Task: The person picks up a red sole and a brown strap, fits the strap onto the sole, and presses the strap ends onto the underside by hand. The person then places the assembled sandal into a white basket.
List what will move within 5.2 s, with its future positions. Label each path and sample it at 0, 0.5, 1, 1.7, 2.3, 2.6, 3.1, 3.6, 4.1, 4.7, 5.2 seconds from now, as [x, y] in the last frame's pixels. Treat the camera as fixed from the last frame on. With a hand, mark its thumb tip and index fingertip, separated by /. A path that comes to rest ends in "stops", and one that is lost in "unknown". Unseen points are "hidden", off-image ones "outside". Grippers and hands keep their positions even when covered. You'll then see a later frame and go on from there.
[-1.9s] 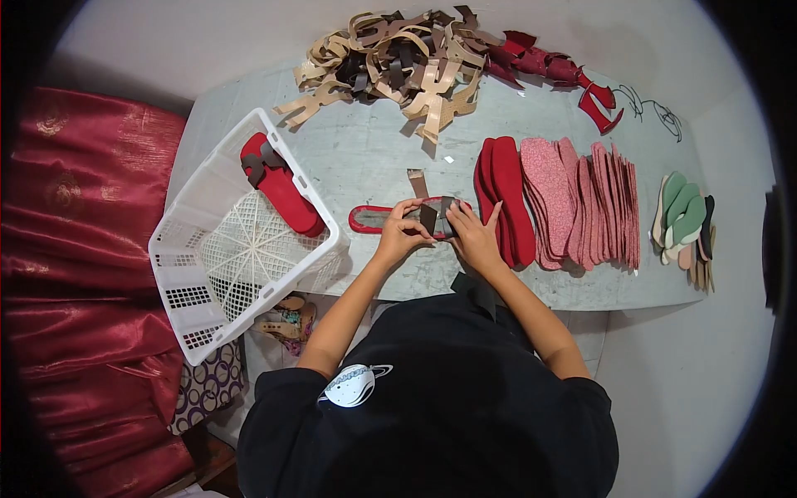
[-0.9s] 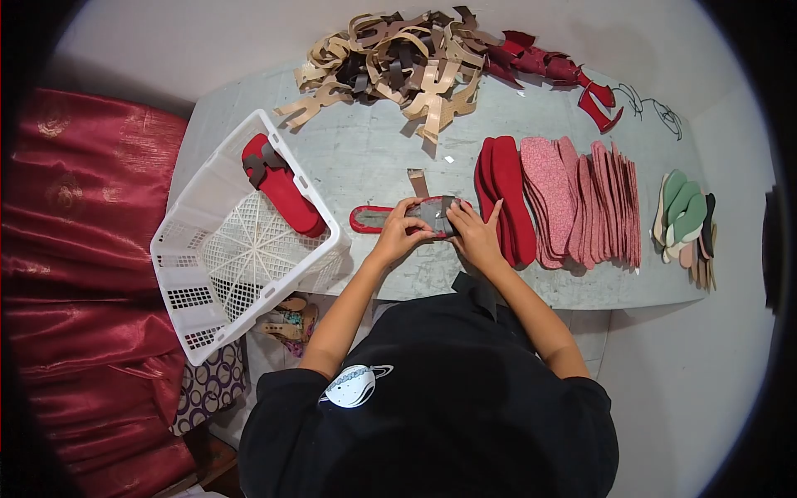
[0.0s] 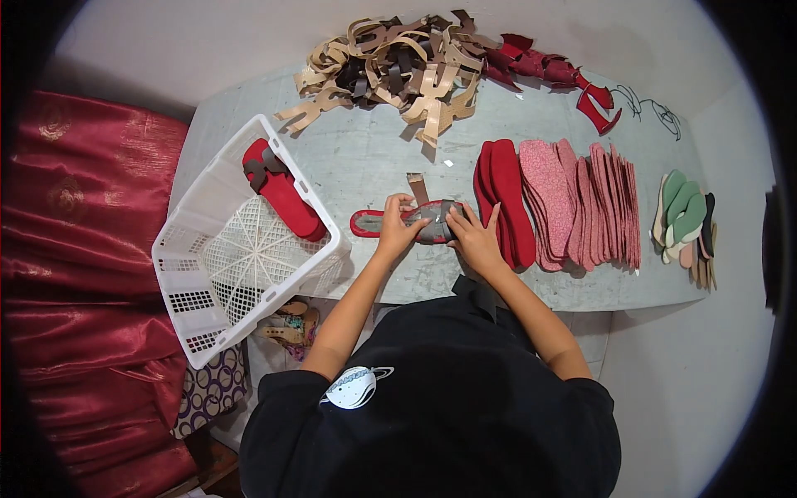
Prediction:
left hand: [431, 228]/[414, 199] [428, 221]/[401, 184] [427, 222]/[412, 193] [423, 221]/[427, 203] [419, 223]/[428, 206] [422, 226]/[432, 211] [421, 227]/[430, 213] [428, 247]/[435, 218] stops

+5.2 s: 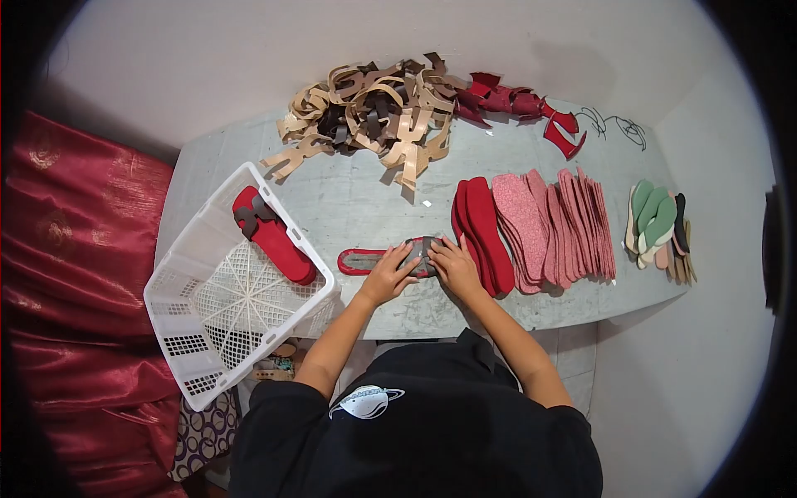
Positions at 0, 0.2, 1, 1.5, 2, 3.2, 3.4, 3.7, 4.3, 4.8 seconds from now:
red sandal with brown strap: [395, 259] [394, 259] [396, 258] [399, 254] [423, 242] [357, 258] [330, 245] [259, 222] [265, 230] [270, 233]
left hand: [416, 282]/[420, 258] [415, 282]/[420, 257] [422, 275]/[420, 251] [422, 260]/[429, 249] [419, 250]/[423, 237] [338, 248]/[323, 246] [303, 232]/[289, 230] [223, 205]/[217, 203] [243, 207]/[238, 211] [247, 209]/[242, 210]
right hand: [431, 265]/[430, 253] [431, 273]/[431, 253] [431, 275]/[429, 248] [434, 269]/[432, 244] [452, 258]/[439, 230] [353, 230]/[344, 217] [317, 214]/[312, 203] [279, 224]/[271, 205] [290, 289]/[283, 269] [291, 289]/[285, 272]

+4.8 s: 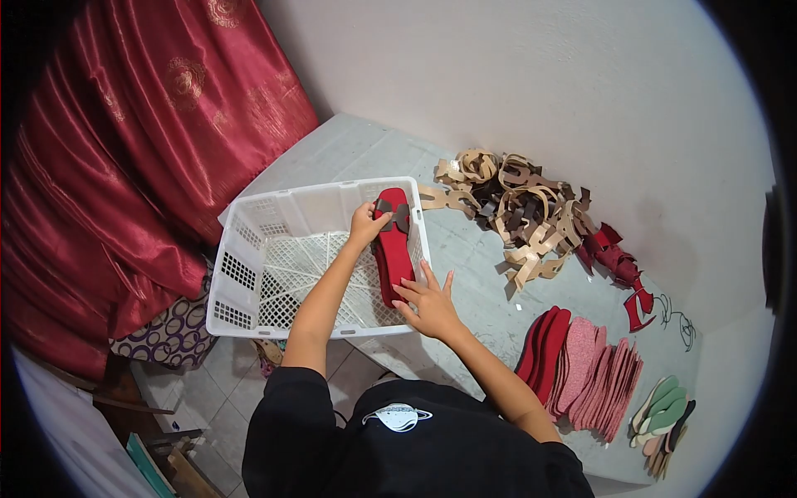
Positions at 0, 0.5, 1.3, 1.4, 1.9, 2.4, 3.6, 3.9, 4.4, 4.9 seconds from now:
red sole: [550, 352] [550, 352] [550, 352] [550, 352] [550, 352] [555, 352] [555, 341] [555, 305] [507, 258] [482, 245]
left hand: [390, 214]/[383, 212] [389, 217]/[378, 212] [388, 218]/[374, 204] [388, 217]/[371, 200] [495, 238]/[492, 199] [540, 349]/[539, 326] [536, 347]/[537, 338] [537, 317]/[540, 304] [503, 254]/[505, 251] [477, 235]/[482, 237]

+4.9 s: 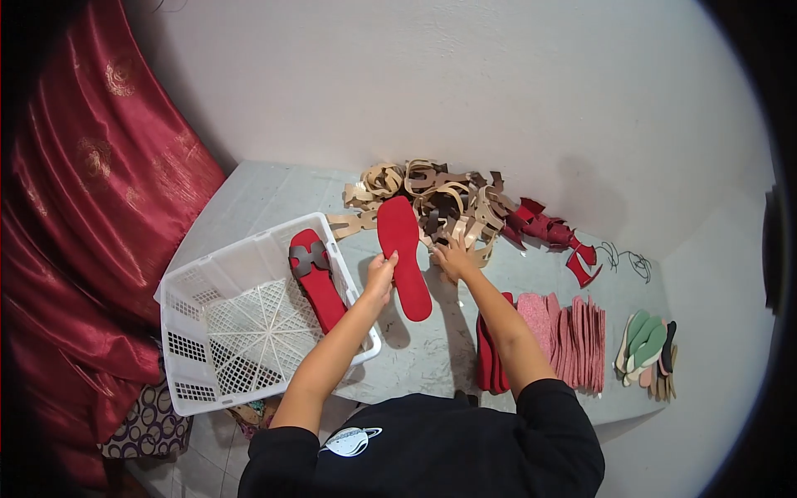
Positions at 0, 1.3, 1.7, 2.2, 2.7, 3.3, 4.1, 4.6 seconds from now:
red sole: [403, 258] [412, 263] [413, 265] [416, 270] [434, 296] [433, 300] [426, 288] [424, 285]
dark brown H-shaped strap: hidden hidden [485, 201] [486, 263] [463, 281] [458, 290] [453, 271] [448, 257]
left hand: [396, 250]/[401, 251] [405, 253]/[410, 253] [407, 253]/[412, 253] [412, 256]/[418, 253] [439, 285]/[434, 282] [449, 296]/[428, 291] [440, 279]/[428, 278] [432, 267]/[430, 273]
right hand: [434, 251]/[436, 245] [507, 174]/[490, 175] [510, 185]/[494, 183] [487, 193]/[475, 221] [428, 225]/[432, 248] [424, 236]/[426, 256] [462, 219]/[452, 205] [491, 277]/[488, 268]

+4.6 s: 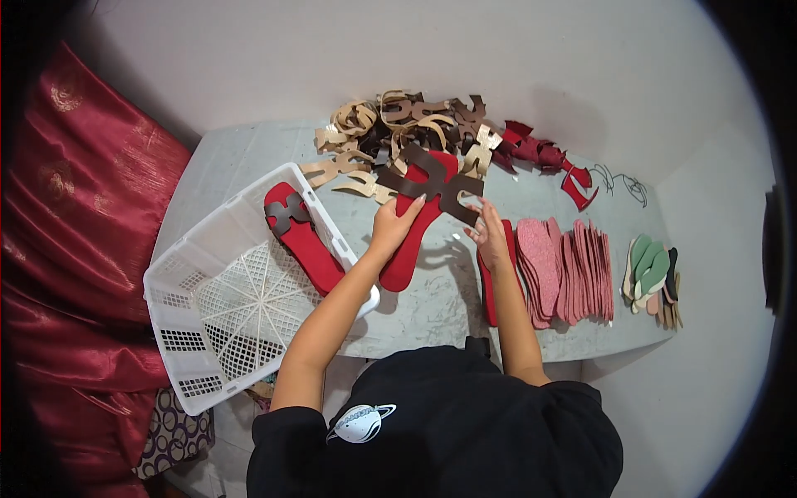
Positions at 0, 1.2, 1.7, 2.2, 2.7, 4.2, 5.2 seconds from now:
red sole: [416, 220] [432, 225] [458, 243] [460, 269] [453, 280] [444, 285] [441, 274]
dark brown H-shaped strap: [437, 187] [442, 184] [471, 210] [469, 236] [463, 244] [452, 256] [445, 239]
left hand: [421, 199]/[420, 207] [438, 214]/[437, 205] [464, 235]/[460, 225] [462, 262]/[459, 247] [436, 251]/[454, 260] [419, 249]/[443, 245] [437, 247]/[442, 243]
right hand: [488, 204]/[482, 195] [481, 211]/[475, 215] [511, 239]/[507, 238] [515, 265]/[510, 261] [510, 270]/[505, 269] [500, 280]/[497, 281] [495, 275]/[503, 248]

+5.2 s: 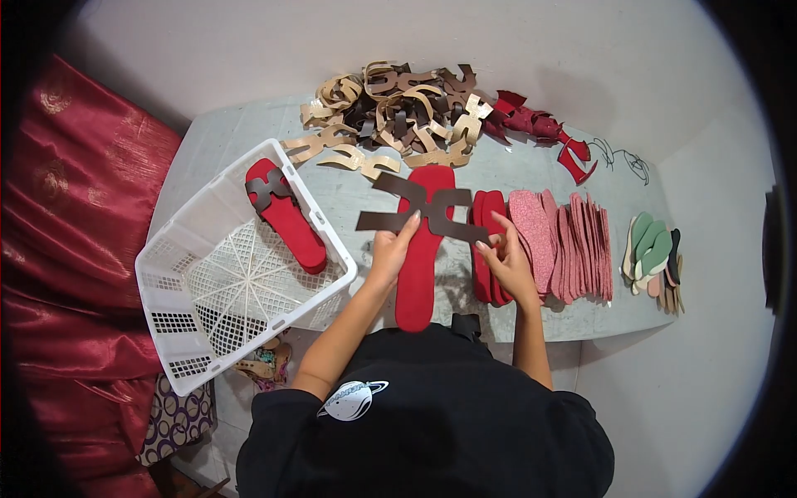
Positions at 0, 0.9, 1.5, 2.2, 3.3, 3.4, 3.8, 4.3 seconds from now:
red sole: [421, 247] [414, 247] [405, 256] stops
dark brown H-shaped strap: [425, 209] [437, 254] [429, 260] stops
left hand: [416, 218]/[422, 213] [423, 254]/[433, 240] [416, 267]/[426, 255] [413, 269]/[425, 258] [448, 243]/[439, 227] [450, 243]/[440, 228] [452, 237]/[442, 232] [450, 243]/[448, 241]
right hand: [479, 247]/[489, 219] [461, 277]/[454, 252] [447, 294]/[436, 267] [445, 286]/[436, 267] stops

